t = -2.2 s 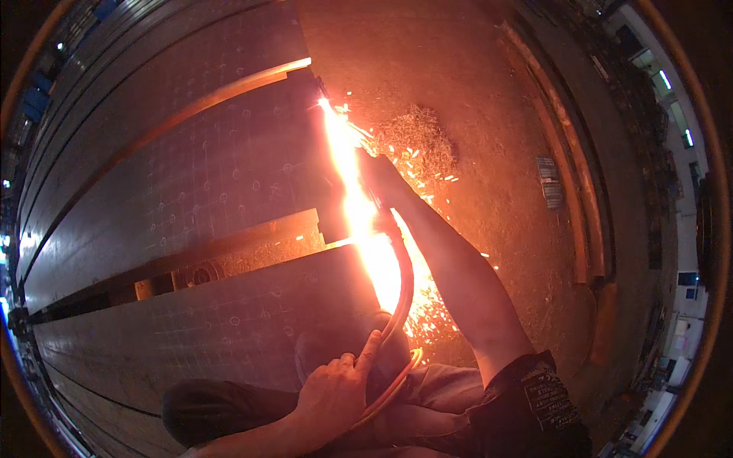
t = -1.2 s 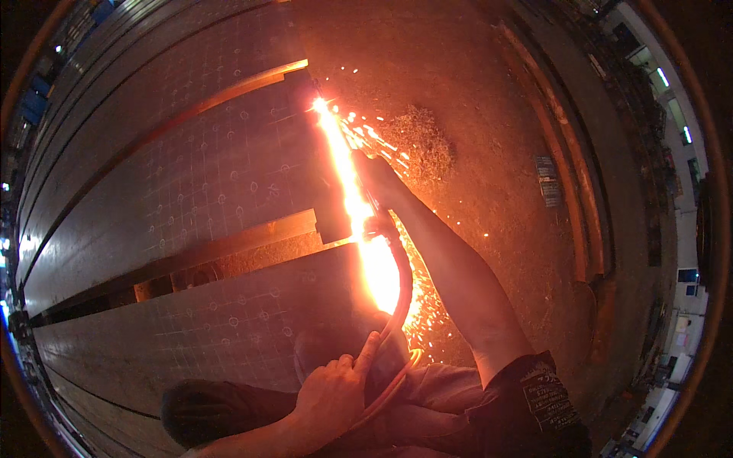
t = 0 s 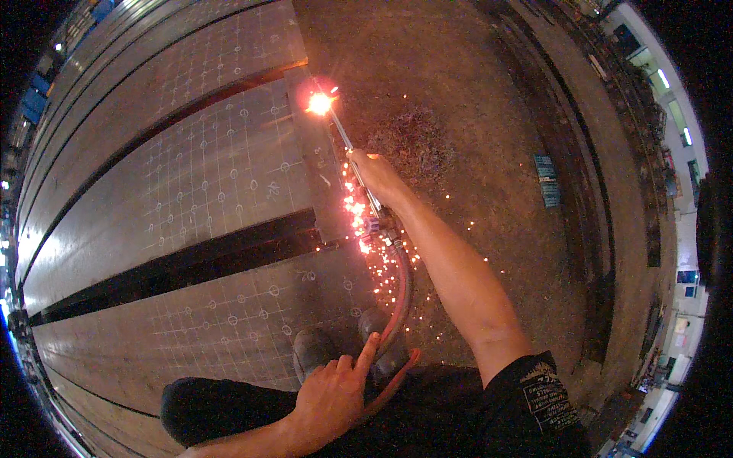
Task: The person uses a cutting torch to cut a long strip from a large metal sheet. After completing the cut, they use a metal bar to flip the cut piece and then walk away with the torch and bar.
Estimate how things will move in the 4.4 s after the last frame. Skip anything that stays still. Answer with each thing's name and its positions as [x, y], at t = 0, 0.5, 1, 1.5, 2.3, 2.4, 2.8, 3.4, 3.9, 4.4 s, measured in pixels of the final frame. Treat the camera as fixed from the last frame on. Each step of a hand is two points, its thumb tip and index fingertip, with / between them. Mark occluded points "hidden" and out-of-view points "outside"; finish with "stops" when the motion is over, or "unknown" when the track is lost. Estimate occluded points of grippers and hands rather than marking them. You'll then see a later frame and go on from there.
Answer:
left hand: [390, 387]/[370, 336] [356, 382]/[378, 333] [354, 387]/[374, 335] [352, 387]/[369, 337] [362, 386]/[367, 338] [355, 384]/[374, 336] stops
right hand: [352, 152]/[350, 175] [362, 171]/[372, 180] [354, 149]/[354, 178] [352, 155]/[355, 178] [351, 156]/[349, 180] [346, 162]/[350, 175] [356, 154]/[353, 182] [354, 161]/[356, 179] [353, 161]/[357, 181] [355, 156]/[355, 185]

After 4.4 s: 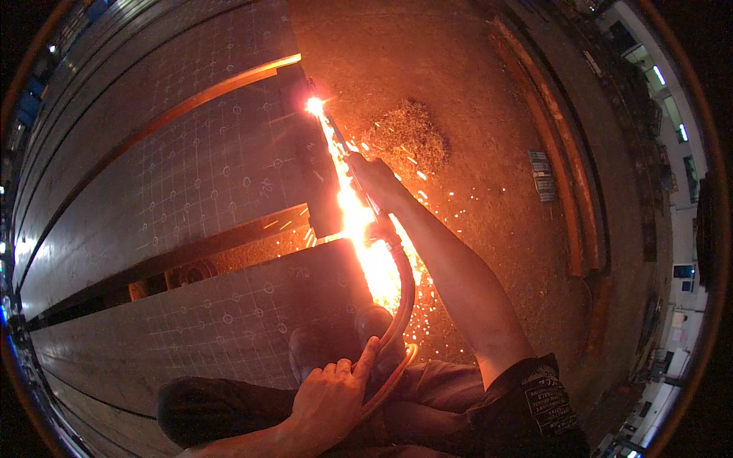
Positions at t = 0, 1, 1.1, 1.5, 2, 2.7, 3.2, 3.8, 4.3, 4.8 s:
left hand: [351, 388]/[372, 339] [352, 388]/[372, 342] [352, 388]/[373, 342] [350, 389]/[373, 343] [353, 388]/[372, 343] [354, 389]/[374, 342] [355, 388]/[375, 343] [357, 390]/[376, 343] [356, 390]/[374, 343] [381, 401]/[380, 343]
right hand: [352, 153]/[352, 182] [351, 161]/[355, 183] [352, 160]/[356, 182] [351, 162]/[356, 183] [349, 162]/[352, 182] [353, 162]/[360, 191] [351, 178]/[358, 185] [356, 162]/[357, 188] stops

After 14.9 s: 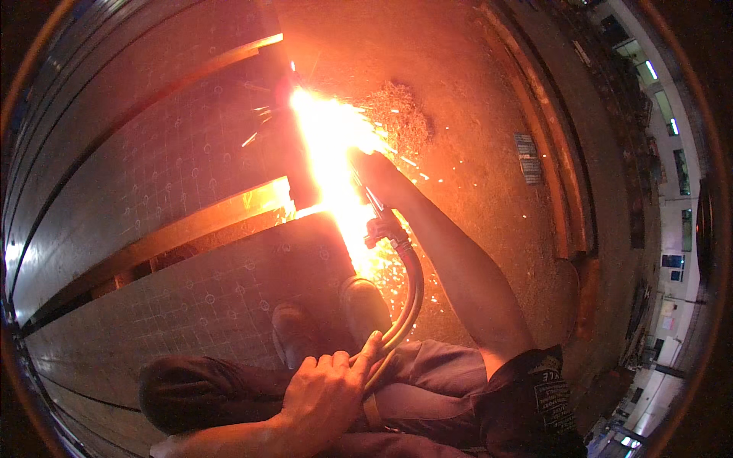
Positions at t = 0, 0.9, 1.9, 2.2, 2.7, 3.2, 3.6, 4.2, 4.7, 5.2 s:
metal cutting torch: [348, 160] [347, 162] [345, 172] [355, 158] [336, 170] [326, 171] [382, 88] [348, 90] [316, 141] [306, 154]
red twin gas hose: [404, 324] [404, 324] [403, 327] [385, 340] [353, 300] [366, 307] [357, 297] [358, 323] [358, 335] [344, 358]
left hand: [351, 379]/[376, 333] [348, 381]/[374, 334] [353, 383]/[372, 337] [337, 389]/[356, 345] [298, 337]/[322, 304] [320, 352]/[339, 315] [289, 360]/[312, 316] [311, 373]/[332, 331] [316, 405]/[330, 351] [330, 441]/[310, 378]
right hand: [348, 151]/[352, 175] [342, 152]/[347, 180] [330, 147]/[339, 176] [342, 123]/[350, 168] [328, 179]/[337, 172] [312, 171]/[324, 174] [385, 89]/[369, 112] [349, 85]/[350, 114] [320, 140]/[319, 163] [306, 145]/[305, 173]

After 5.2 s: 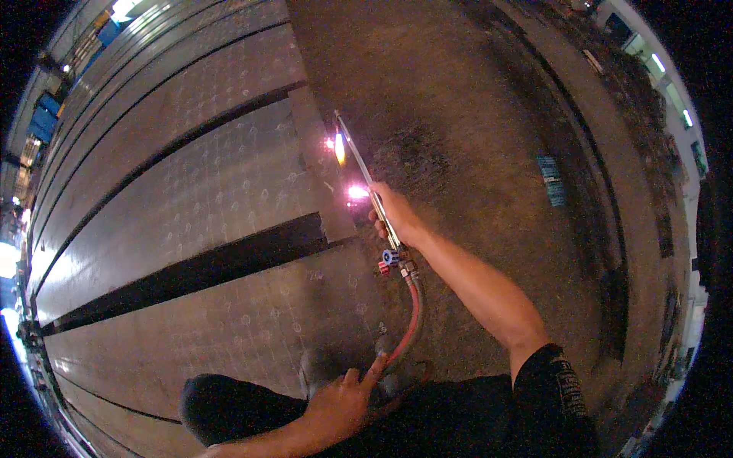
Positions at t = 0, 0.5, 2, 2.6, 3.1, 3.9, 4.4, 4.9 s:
metal cutting torch: [373, 191] [365, 199] [360, 202] stops
left hand: [394, 407]/[381, 357] [392, 401]/[378, 357] [385, 401]/[375, 359] [376, 399]/[374, 359] [365, 398]/[372, 358] stops
right hand: [374, 184]/[372, 205] [365, 190]/[364, 211] [358, 193]/[358, 209] [355, 198]/[355, 219] [354, 196]/[353, 214] [356, 203]/[357, 209] [356, 202]/[358, 214] [355, 200]/[359, 219]

